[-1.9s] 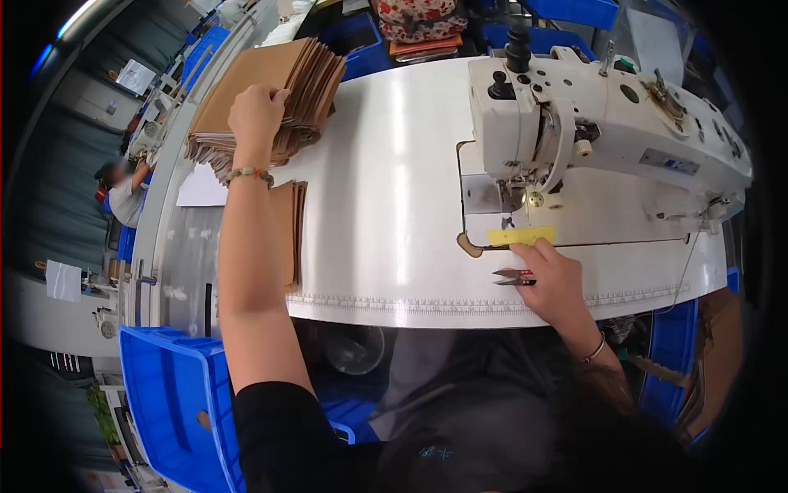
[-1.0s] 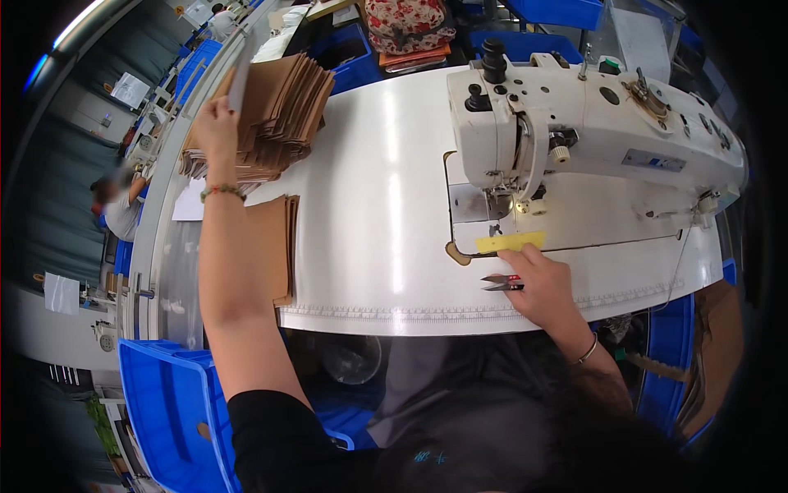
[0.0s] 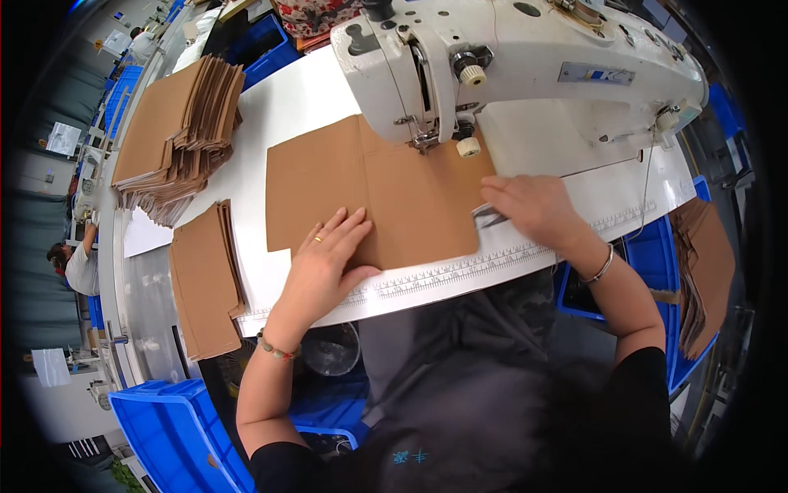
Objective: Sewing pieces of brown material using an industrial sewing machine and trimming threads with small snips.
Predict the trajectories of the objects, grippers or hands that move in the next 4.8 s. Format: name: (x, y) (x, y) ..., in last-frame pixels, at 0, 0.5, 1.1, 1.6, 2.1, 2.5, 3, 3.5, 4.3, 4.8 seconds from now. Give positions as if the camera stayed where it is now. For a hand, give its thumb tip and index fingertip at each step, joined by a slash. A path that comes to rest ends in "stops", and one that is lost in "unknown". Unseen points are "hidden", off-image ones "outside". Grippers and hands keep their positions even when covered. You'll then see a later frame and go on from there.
red and black thread snips: (490, 216) (553, 182) hidden hidden hidden hidden hidden hidden (459, 193) (456, 191)
brown notched material panel: (376, 191) (419, 172) (407, 163) (408, 165) (406, 165) (407, 164) (407, 161) (422, 166) stops
left hand: (375, 267)/(368, 222) (439, 238)/(424, 190) (449, 233)/(434, 185) (455, 232)/(438, 185) (455, 231)/(439, 185) (455, 231)/(438, 184) (450, 229)/(436, 184) (442, 232)/(428, 186) stops
right hand: (498, 207)/(489, 197) (570, 167)/(555, 155) unknown

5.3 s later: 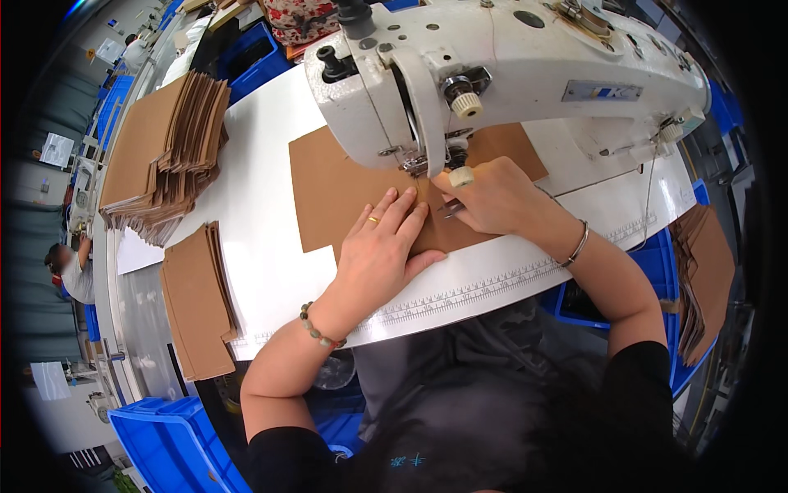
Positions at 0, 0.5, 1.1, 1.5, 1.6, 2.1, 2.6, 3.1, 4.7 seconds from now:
red and black thread snips: (453, 206) (452, 202) (452, 201) (455, 205) (454, 205) (478, 199) (460, 223) (416, 267) (371, 281)
brown notched material panel: (414, 186) (413, 184) (413, 181) (412, 179) (412, 179) (388, 190) (361, 269) (369, 265) (377, 262)
left hand: (439, 256)/(420, 205) (433, 247)/(419, 199) (431, 240)/(418, 196) (429, 235)/(417, 192) (428, 235)/(416, 190) (412, 260)/(399, 215) (359, 333)/(344, 309) (355, 274)/(346, 270) (346, 271)/(341, 256)
right hand: (449, 204)/(454, 193) (448, 203)/(452, 186) (450, 197)/(452, 185) (454, 196)/(458, 187) (454, 198)/(451, 188) (461, 197)/(457, 188) (462, 238)/(459, 214) (423, 279)/(419, 261) (383, 287)/(385, 279)

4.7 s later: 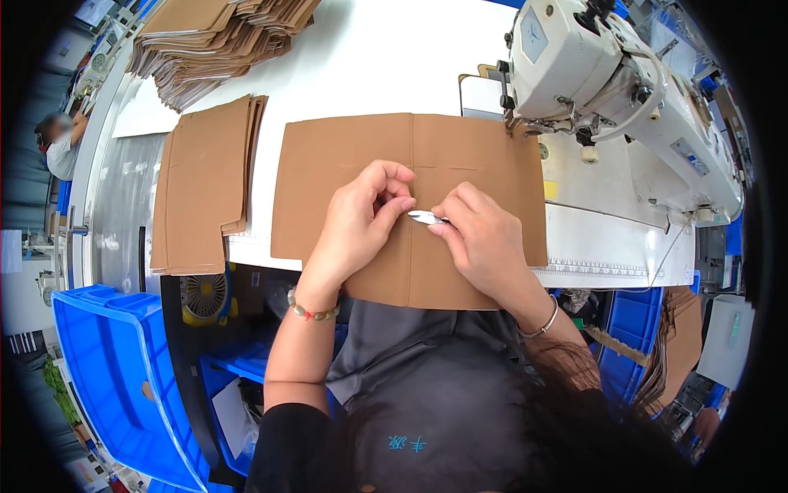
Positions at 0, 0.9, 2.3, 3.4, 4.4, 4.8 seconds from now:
red and black thread snips: (428, 218) (516, 214) (540, 224) (527, 229) (487, 258) (563, 224)
brown notched material panel: (410, 207) (414, 201) (183, 183) (224, 173) stops
brown notched material panel: (188, 12) (188, 12) (188, 12) outside (364, 110) (462, 165)
left hand: (405, 198)/(406, 181) (272, 288)/(264, 289) (112, 233)/(112, 226) outside (426, 183)/(426, 176) (433, 249)/(443, 189)
right hand: (438, 229)/(445, 220) (500, 220)/(509, 182) (513, 225)/(520, 199) (515, 217)/(521, 209) (488, 238)/(492, 212) (565, 208)/(562, 199)

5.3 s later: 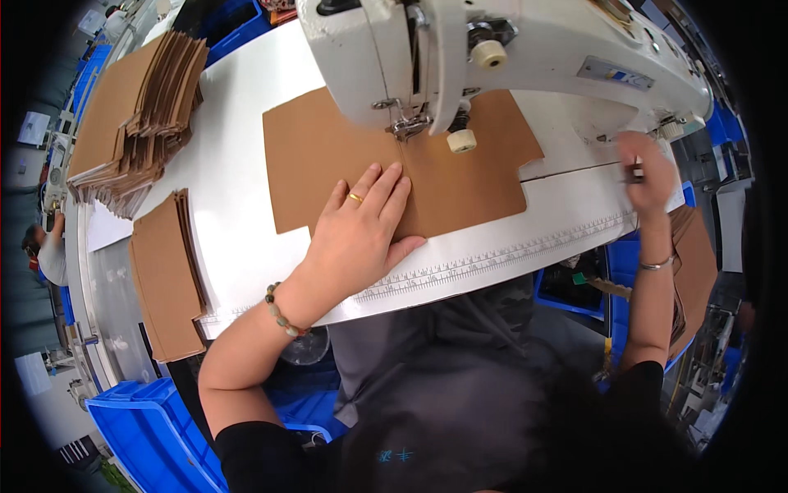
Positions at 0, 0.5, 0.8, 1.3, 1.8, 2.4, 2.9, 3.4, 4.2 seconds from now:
red and black thread snips: (637, 171) hidden hidden hidden hidden hidden (558, 188) (441, 188) (438, 179)
brown notched material panel: (400, 165) (403, 150) (396, 148) (391, 153) (390, 151) (392, 147) (399, 146) (397, 155) (396, 156)
left hand: (415, 238)/(404, 179) (422, 230)/(411, 174) (428, 224)/(415, 169) (429, 222)/(414, 170) (429, 221)/(414, 169) (430, 222)/(416, 169) (424, 226)/(416, 171) (417, 230)/(410, 173) (415, 228)/(408, 173)

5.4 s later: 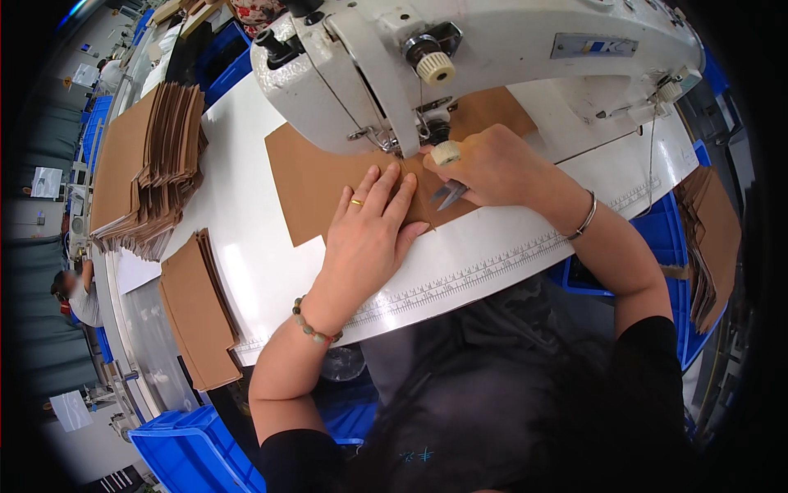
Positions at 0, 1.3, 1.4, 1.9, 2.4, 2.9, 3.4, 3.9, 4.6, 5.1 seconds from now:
red and black thread snips: (449, 194) (479, 165) (477, 168) (420, 243) (383, 258) (375, 261) (371, 266) (437, 228) (458, 255) (516, 233)
brown notched material panel: (400, 166) (372, 192) (361, 222) (351, 264) (353, 261) (356, 262) (355, 261) (359, 263) (365, 263) (172, 358)
left hand: (421, 226)/(410, 177) (399, 263)/(386, 215) (390, 299)/(376, 252) (356, 258)/(340, 262) (341, 254)/(335, 254) (344, 265)/(341, 263) (346, 264)/(340, 266) (298, 369)/(299, 372) (327, 367)/(338, 351) (151, 377)/(149, 354)
right hand: (448, 185)/(450, 169) (461, 165)/(446, 158) (464, 173)/(454, 161) (429, 254)/(424, 233) (393, 267)/(393, 252) (389, 267)/(390, 254) (385, 269)/(384, 258) (431, 242)/(426, 207) (447, 266)/(432, 215) (493, 246)/(482, 220)

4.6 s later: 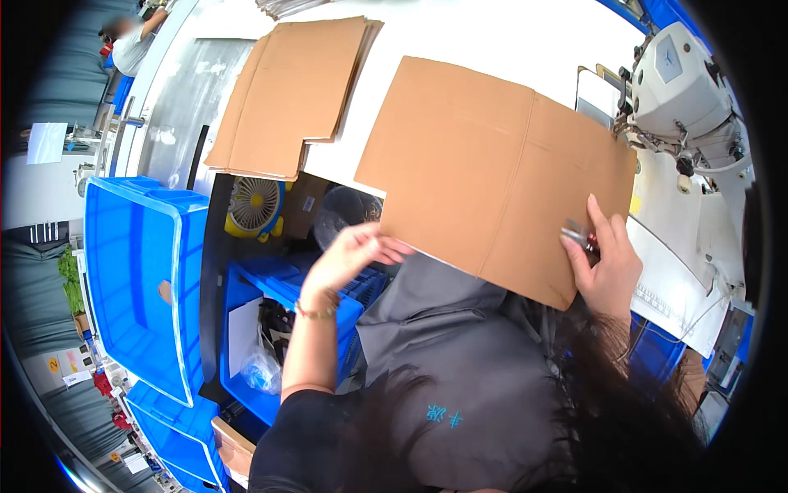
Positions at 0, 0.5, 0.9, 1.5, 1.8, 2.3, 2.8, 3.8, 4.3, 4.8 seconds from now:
red and black thread snips: (582, 240) (619, 265) (610, 264) (607, 266) (599, 269) (588, 271) (588, 274) (579, 280) (587, 258) (650, 246)
brown notched material panel: (499, 179) (308, 75) (261, 100) (271, 100) (285, 91) (356, 49) stops
brown notched material panel: outside outside outside outside outside outside outside outside (549, 133) (586, 149)
left hand: (381, 240)/(393, 232) (178, 114)/(197, 88) (184, 136)/(186, 131) (183, 135)/(165, 140) (272, 110)/(238, 90) outside outside outside (537, 196)/(553, 164) (559, 222)/(586, 169)
right hand: (566, 240)/(591, 197) (597, 258)/(609, 234) (598, 258)/(608, 237) (597, 260)/(605, 239) (587, 258)/(601, 243) (580, 260)/(592, 249) (579, 265)/(594, 254) (573, 267)/(591, 255) (600, 249)/(603, 230) (659, 247)/(659, 230)

